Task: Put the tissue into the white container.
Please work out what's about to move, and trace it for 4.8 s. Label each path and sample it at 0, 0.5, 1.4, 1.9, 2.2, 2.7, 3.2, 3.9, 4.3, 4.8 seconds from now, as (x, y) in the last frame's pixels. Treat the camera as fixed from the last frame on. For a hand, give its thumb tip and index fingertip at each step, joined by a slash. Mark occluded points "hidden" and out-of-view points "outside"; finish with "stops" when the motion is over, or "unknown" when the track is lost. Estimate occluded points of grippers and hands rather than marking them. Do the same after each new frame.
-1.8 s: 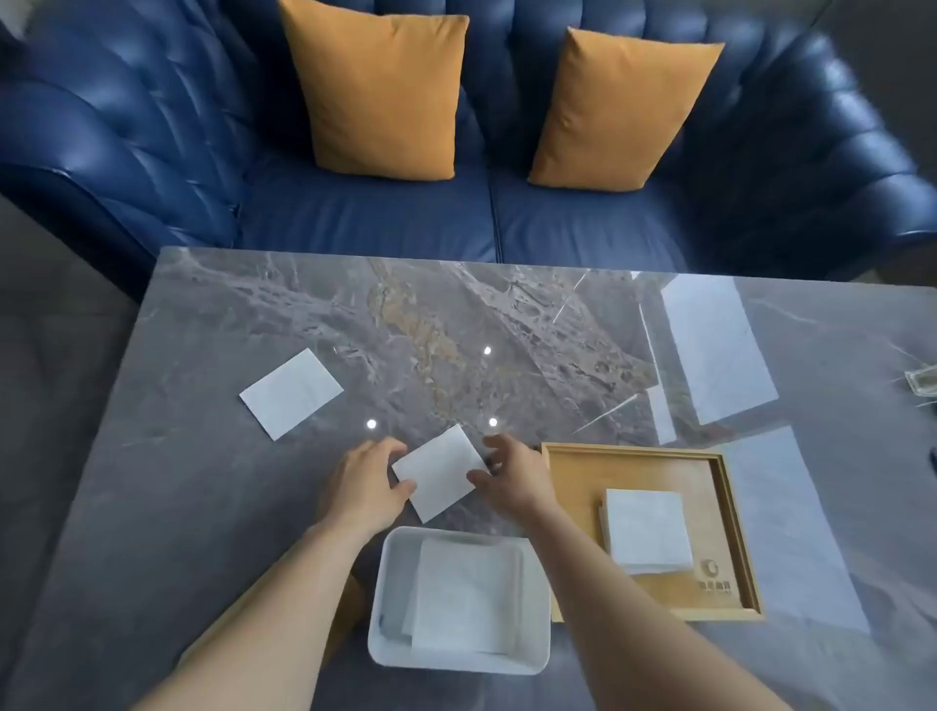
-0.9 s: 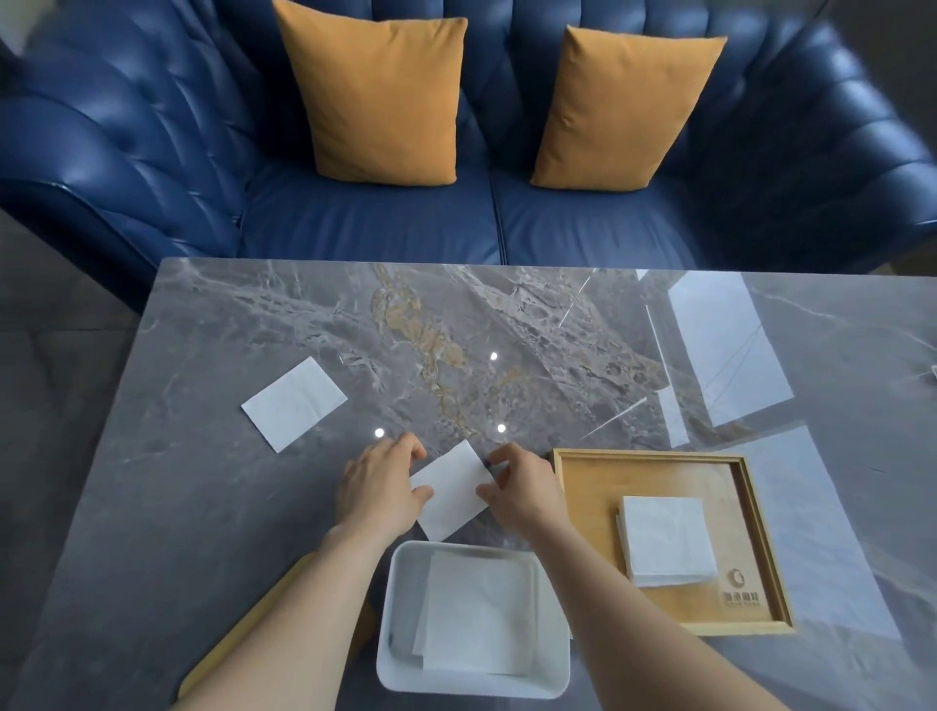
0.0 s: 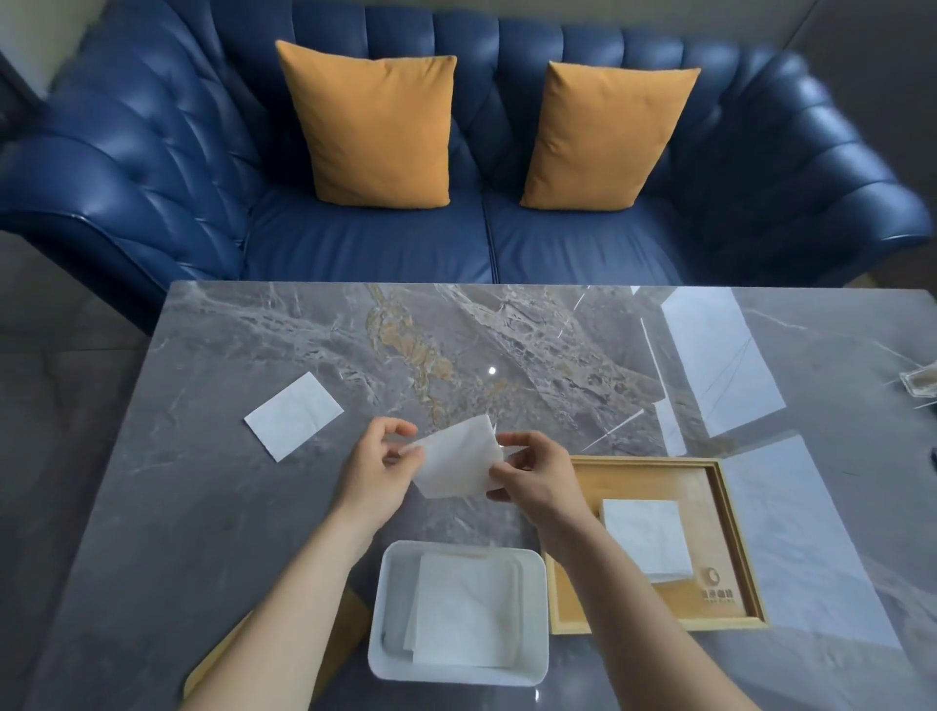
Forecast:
white folded tissue: (455, 457) (473, 521) (459, 591) (462, 595) stops
white folded tissue: (294, 416) (294, 416) (294, 416) (294, 416) (294, 416) (294, 416) (294, 416) (317, 450) (348, 452) (439, 511)
left hand: (424, 450)/(418, 434) (465, 539)/(438, 515) (419, 599)/(436, 588) (435, 610)/(454, 580) (429, 618)/(458, 583) (370, 517)/(359, 511) (268, 434)/(253, 400) (287, 456)/(284, 448) (314, 460)/(311, 452) (403, 515)/(402, 499)
right hand: (496, 471)/(495, 444) (525, 565)/(527, 510) (522, 628)/(505, 577) (518, 664)/(494, 626) (513, 645)/(490, 619) (447, 503)/(450, 480) (333, 428)/(335, 398) (345, 458)/(332, 442) (353, 453)/(382, 398) (467, 505)/(467, 506)

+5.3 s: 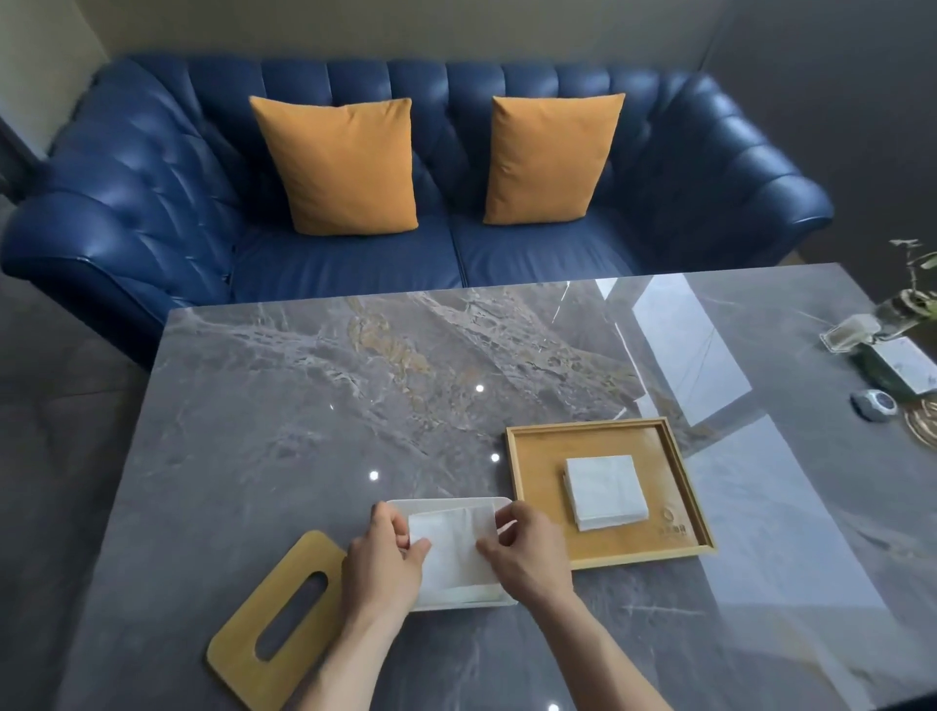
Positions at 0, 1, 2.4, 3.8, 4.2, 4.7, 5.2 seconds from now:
white folded tissue: (452, 548) (457, 554) (473, 555) (473, 555) (473, 555) hidden hidden
stack of white tissues: (606, 491) (606, 491) (605, 488) (565, 472) (490, 495) (461, 537) (454, 556)
left hand: (423, 538)/(401, 537) (423, 551)/(423, 538) (605, 492)/(564, 472) (560, 468)/(546, 426) (471, 476)/(469, 463) (431, 536)/(415, 500) (424, 546)/(405, 535)
right hand: (482, 537)/(491, 531) (507, 552)/(498, 528) (642, 485)/(656, 469) (589, 460)/(579, 463) (511, 469)/(501, 472) (487, 512)/(487, 513) (493, 531)/(497, 504)

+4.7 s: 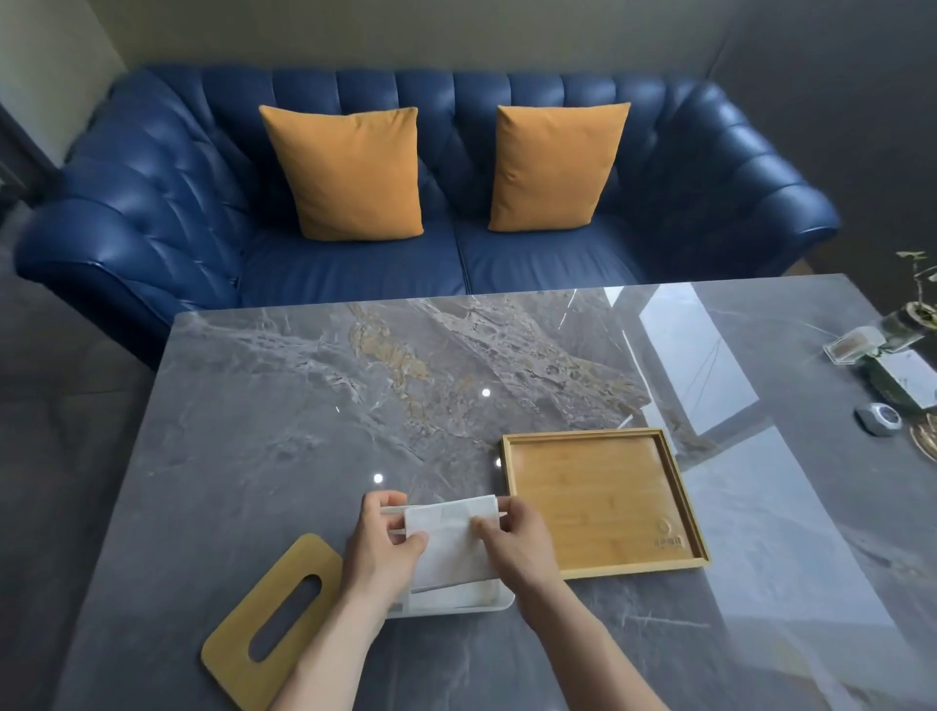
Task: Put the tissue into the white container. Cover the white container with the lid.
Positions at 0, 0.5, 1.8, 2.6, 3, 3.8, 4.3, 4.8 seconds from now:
stack of white tissues: (452, 544) (445, 563) (441, 563) stops
slotted wooden lid: (280, 622) (280, 622) (280, 622) (280, 622) (280, 622) (282, 622) (264, 620) (337, 551)
left hand: (422, 542)/(407, 506) (416, 551)/(397, 540) (414, 563)/(409, 532) (385, 545)/(388, 541) (275, 593)/(262, 569) (260, 655)/(240, 606) (232, 661)/(212, 613) (298, 564)/(274, 512)
right hand: (478, 519)/(478, 521) (484, 538)/(488, 512) (479, 568)/(480, 561) (483, 555)/(479, 537) (373, 556)/(363, 535) (311, 594)/(313, 555) (303, 572)/(306, 543) (384, 521)/(403, 486)

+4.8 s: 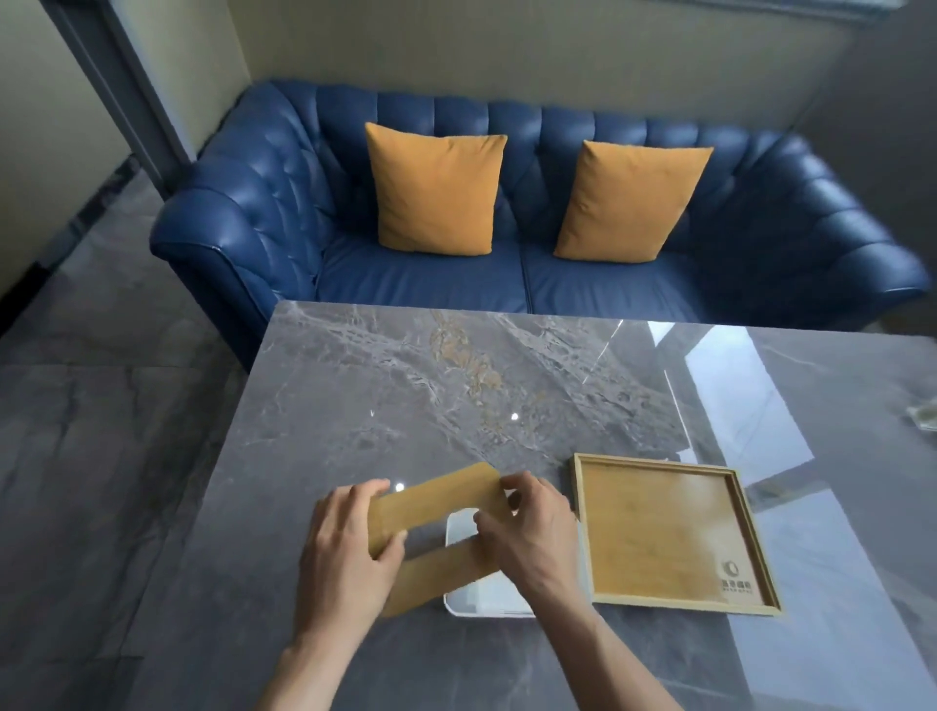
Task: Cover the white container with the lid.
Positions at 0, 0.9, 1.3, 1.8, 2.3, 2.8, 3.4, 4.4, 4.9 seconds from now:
slotted wooden lid: (435, 537) (533, 562) (528, 561) (524, 557) (525, 557) (528, 555) (530, 555) (547, 563) (547, 563)
left hand: (401, 542)/(388, 490) (482, 561)/(466, 530) (480, 560)/(468, 537) (480, 559)/(467, 545) (482, 555)/(468, 536) (494, 557)/(467, 498) (492, 567)/(465, 507) (516, 594)/(514, 565) (545, 612)/(515, 591)
right hand: (481, 514)/(498, 485) (569, 552)/(590, 543) (563, 551)/(587, 547) (552, 541)/(578, 548) (556, 545)/(581, 544) (551, 549)/(562, 501) (553, 561)/(564, 506) (567, 563)/(566, 515) (564, 577)/(569, 526)

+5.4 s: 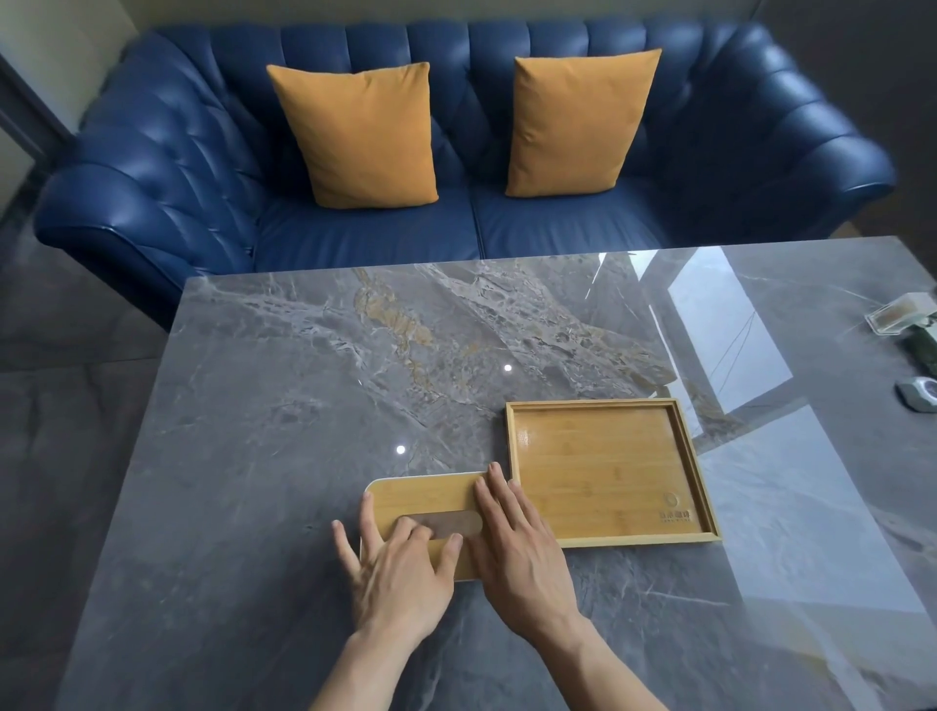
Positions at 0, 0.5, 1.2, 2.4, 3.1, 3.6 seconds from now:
left hand: (458, 532)/(435, 538) (437, 526)/(454, 523) (409, 535)/(425, 508) (415, 584)/(423, 520) (425, 614)/(424, 536) (437, 610)/(422, 540)
right hand: (472, 532)/(482, 479) (477, 526)/(486, 476) (458, 519)/(464, 504) (470, 563)/(465, 540) (472, 598)/(460, 537) (470, 584)/(472, 526)

